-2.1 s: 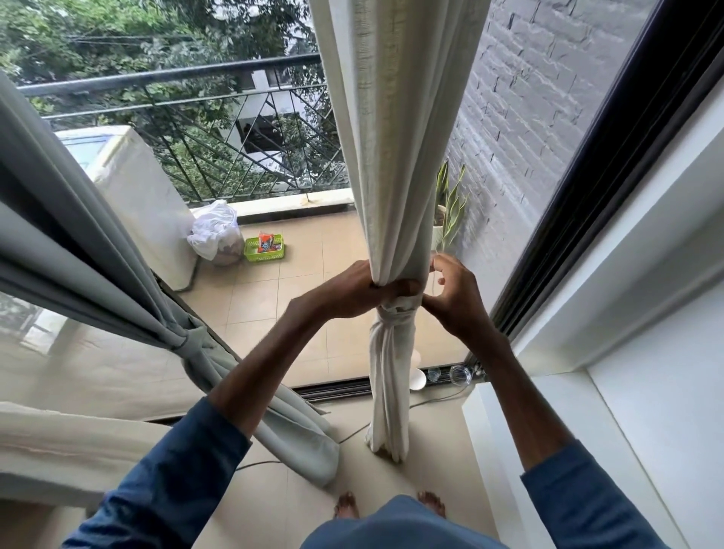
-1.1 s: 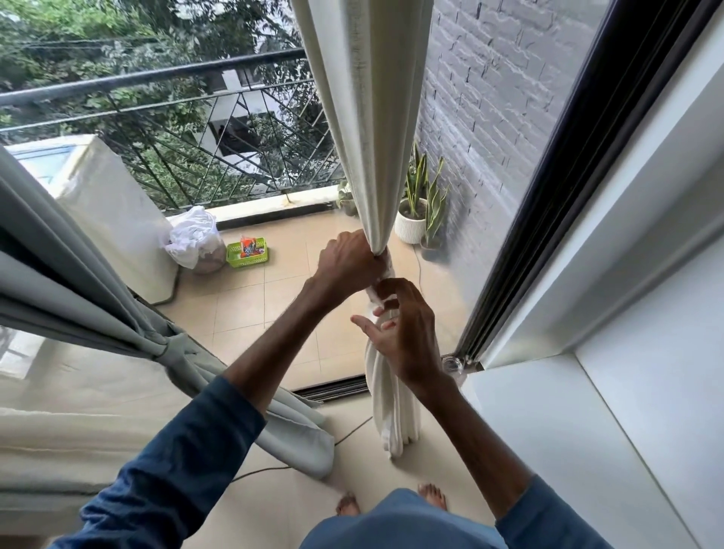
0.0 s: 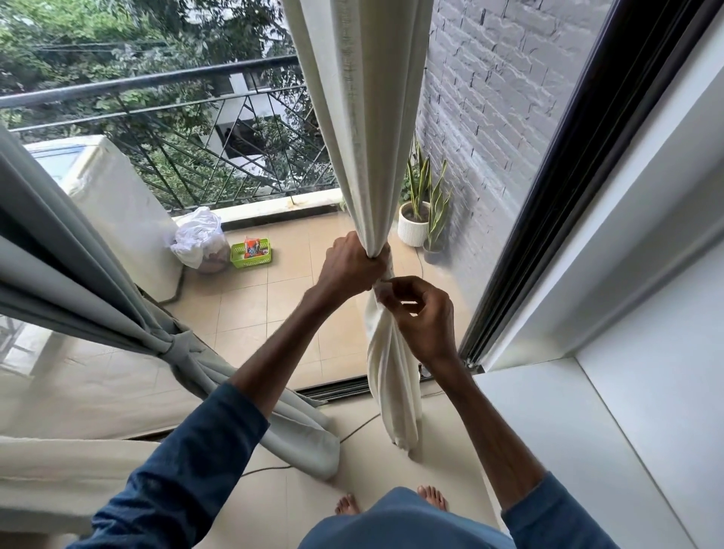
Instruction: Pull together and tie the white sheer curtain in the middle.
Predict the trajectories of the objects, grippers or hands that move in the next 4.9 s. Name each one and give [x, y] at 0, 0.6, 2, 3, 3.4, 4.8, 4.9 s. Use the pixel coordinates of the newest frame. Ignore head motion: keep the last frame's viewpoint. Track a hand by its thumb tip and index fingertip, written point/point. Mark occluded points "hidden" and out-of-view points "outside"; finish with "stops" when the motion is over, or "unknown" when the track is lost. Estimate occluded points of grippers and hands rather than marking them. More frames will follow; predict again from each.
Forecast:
white sheer curtain: [376, 243] [375, 242] [378, 242] [387, 255] [391, 250] [379, 246] [379, 246]
left hand: [386, 242]/[378, 256] [382, 245]/[374, 259] [382, 249]/[392, 254] [410, 247]/[404, 276] [427, 262]/[422, 266] [460, 367]/[452, 375] [467, 361]/[458, 371]
right hand: [381, 289]/[386, 288] [380, 286]/[398, 276] [395, 285]/[393, 276] [385, 278]/[419, 255] [382, 281]/[391, 260] [466, 341]/[470, 334] [477, 340]/[478, 337]

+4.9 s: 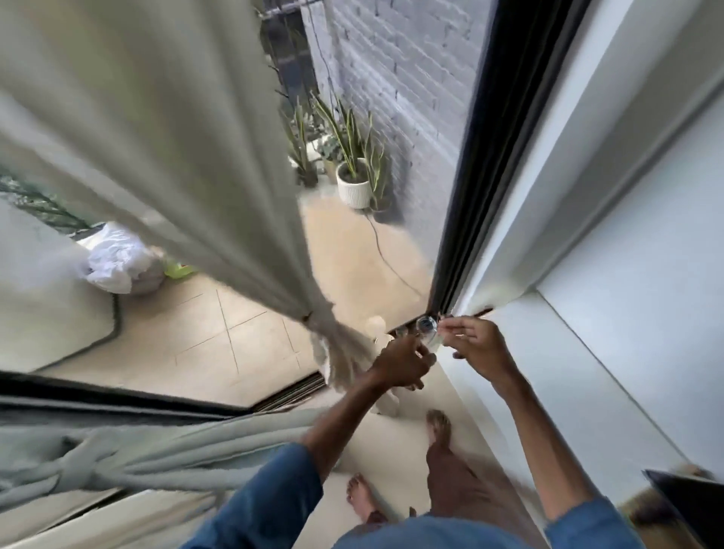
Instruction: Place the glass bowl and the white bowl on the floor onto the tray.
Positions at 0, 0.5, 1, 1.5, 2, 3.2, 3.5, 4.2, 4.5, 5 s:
clear glass bowl: [427, 327] [427, 327] [427, 327] [427, 327] [424, 325] [421, 348] [447, 369] [455, 531] outside outside
small clear glass cup: [402, 333] [402, 333] [402, 333] [402, 333] [401, 331] [393, 343] [397, 364] [383, 478] [404, 548] outside
left hand: [432, 358]/[425, 369] [414, 355]/[416, 366] [409, 368]/[407, 375] [406, 357]/[403, 364] [400, 338]/[402, 347] [387, 357]/[397, 363] [389, 379]/[404, 388] [372, 479]/[371, 487] [386, 544]/outside outside
right hand: [437, 334]/[438, 327] [437, 352]/[436, 348] [423, 354]/[422, 355] [414, 356]/[413, 356] [425, 331]/[417, 338] [423, 360]/[414, 367] [446, 371]/[440, 386] [446, 548]/outside outside outside

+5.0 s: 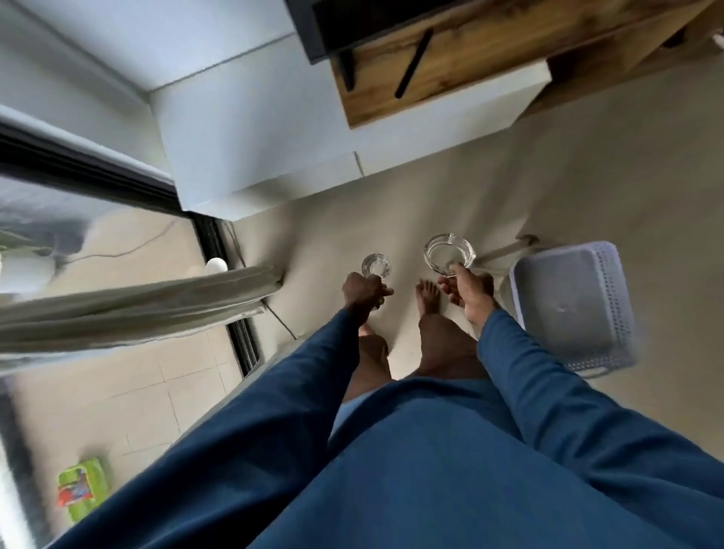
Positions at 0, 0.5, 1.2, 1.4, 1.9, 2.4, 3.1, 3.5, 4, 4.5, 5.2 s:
white sheer curtain: [102, 317] [102, 317] [102, 317] [102, 317] [102, 317] [102, 317] [102, 317] [102, 317] [161, 336] [166, 349] [109, 346]
clear glass bowl: [449, 254] [563, 276] [583, 276] stops
small clear glass cup: [376, 267] [511, 270] [547, 276] stops
white bowl: [216, 267] [216, 267] [216, 267] [216, 267] [216, 267] [216, 267] [216, 267] [216, 267] [214, 270] [216, 269] [199, 253]
left hand: [374, 286]/[384, 292] [501, 280]/[506, 297] [541, 285]/[531, 283] [541, 283]/[534, 289] [450, 247]/[439, 260] [262, 282]/[264, 293] [183, 254]/[185, 256] [195, 282]/[195, 284] [227, 284]/[207, 288] [230, 292]/[214, 292] [201, 280]/[189, 276]
right hand: [451, 268]/[443, 276] [556, 289]/[544, 295] [569, 286]/[563, 288] [569, 295]/[562, 293] [480, 243]/[470, 243] [288, 251]/[285, 258] [211, 246]/[215, 251] [215, 266]/[219, 269] [215, 269]/[227, 269] [226, 268]/[229, 272] [208, 254]/[214, 262]

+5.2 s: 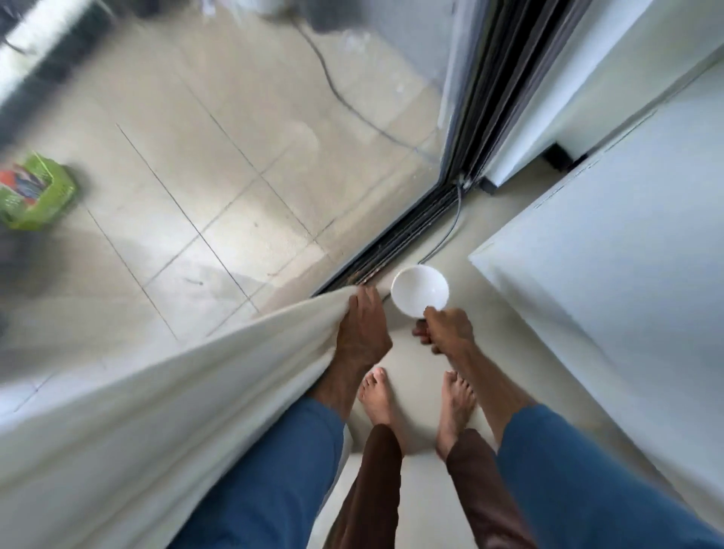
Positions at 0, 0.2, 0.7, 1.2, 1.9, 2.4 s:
white sheer curtain: [170, 413] [141, 527] hidden hidden hidden hidden
white bowl: [420, 291] [461, 319] outside outside outside outside
left hand: [378, 325]/[373, 293] [396, 359]/[393, 321] outside/[443, 529] outside outside outside
right hand: [429, 314]/[417, 328] [472, 353]/[454, 367] outside outside outside outside

